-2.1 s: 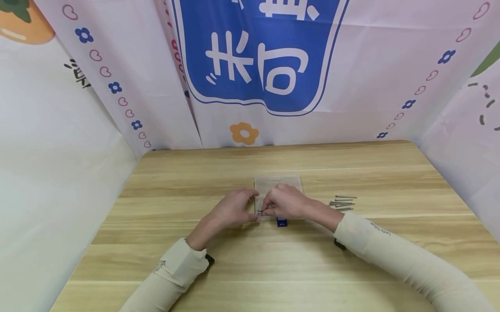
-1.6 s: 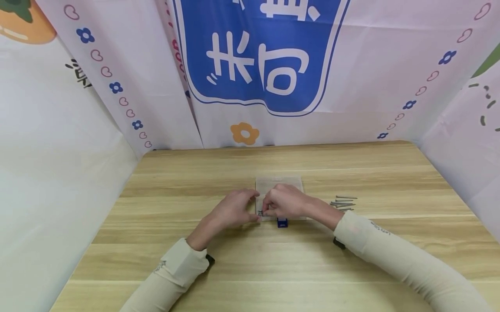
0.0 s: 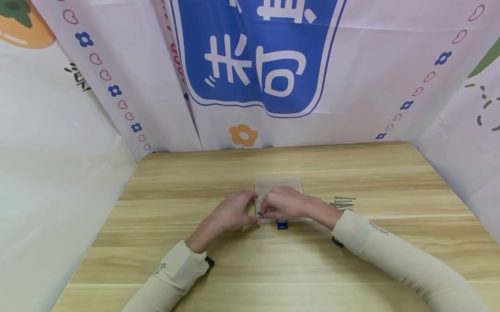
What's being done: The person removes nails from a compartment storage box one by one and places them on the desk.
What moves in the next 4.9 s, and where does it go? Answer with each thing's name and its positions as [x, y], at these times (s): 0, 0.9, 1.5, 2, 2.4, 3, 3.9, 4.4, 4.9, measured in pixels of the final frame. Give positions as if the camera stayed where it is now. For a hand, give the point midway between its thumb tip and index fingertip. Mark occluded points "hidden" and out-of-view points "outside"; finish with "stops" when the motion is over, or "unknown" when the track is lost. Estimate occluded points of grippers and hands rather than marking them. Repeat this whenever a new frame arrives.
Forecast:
gray metal nail: [262, 215] [268, 207] [296, 203] [321, 205] [329, 207] [331, 207] [329, 207] hidden hidden
right hand: [258, 217] [262, 209] [289, 204] [313, 206] [326, 207] [337, 207] [309, 195] [284, 196] [266, 206]

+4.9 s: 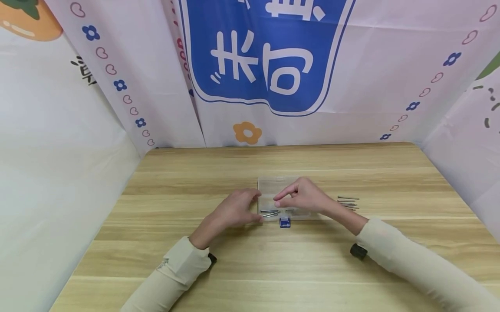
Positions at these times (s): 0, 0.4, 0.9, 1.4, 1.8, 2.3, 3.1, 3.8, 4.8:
right hand: [269, 204] [266, 209] [263, 212] [263, 214] stops

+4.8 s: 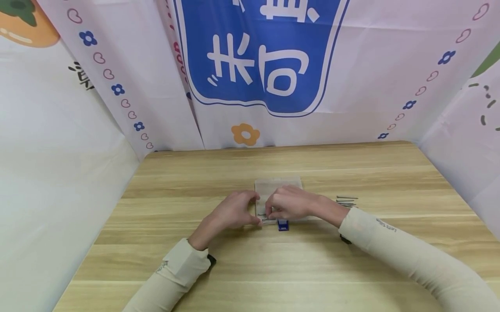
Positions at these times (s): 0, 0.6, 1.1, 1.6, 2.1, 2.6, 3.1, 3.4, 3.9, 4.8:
gray metal nail: [265, 216] [267, 214] [280, 204] [305, 200] [328, 198] [339, 195] [347, 195] stops
right hand: [262, 219] [263, 217] [275, 205] [300, 201] [322, 200] [333, 199] [341, 199] [341, 198] [339, 197] [326, 190]

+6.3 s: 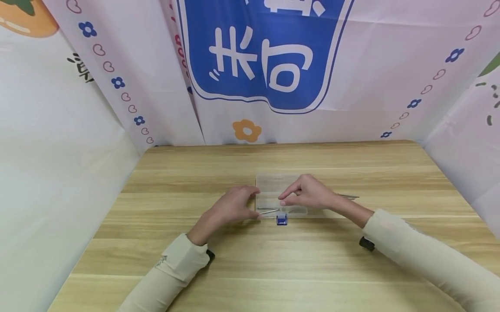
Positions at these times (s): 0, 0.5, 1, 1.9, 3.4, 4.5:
gray metal nail: [269, 211] [269, 211] [266, 213] [264, 209] [314, 193] [341, 205]
right hand: [273, 202] [265, 209] [262, 212] [261, 213] [309, 194] [336, 204]

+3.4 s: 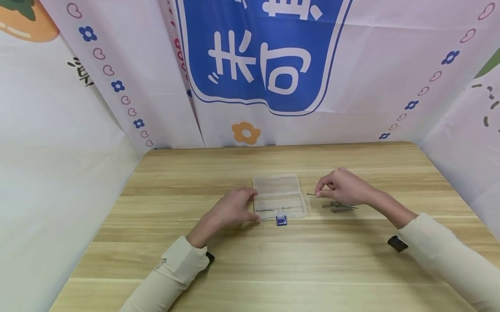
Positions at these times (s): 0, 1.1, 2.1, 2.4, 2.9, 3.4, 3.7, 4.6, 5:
gray metal nail: [313, 194] [341, 206] hidden hidden hidden hidden hidden hidden hidden
right hand: [309, 196] [336, 205] [318, 201] [305, 200] [283, 201] [271, 204] [265, 206] [258, 212] [258, 213]

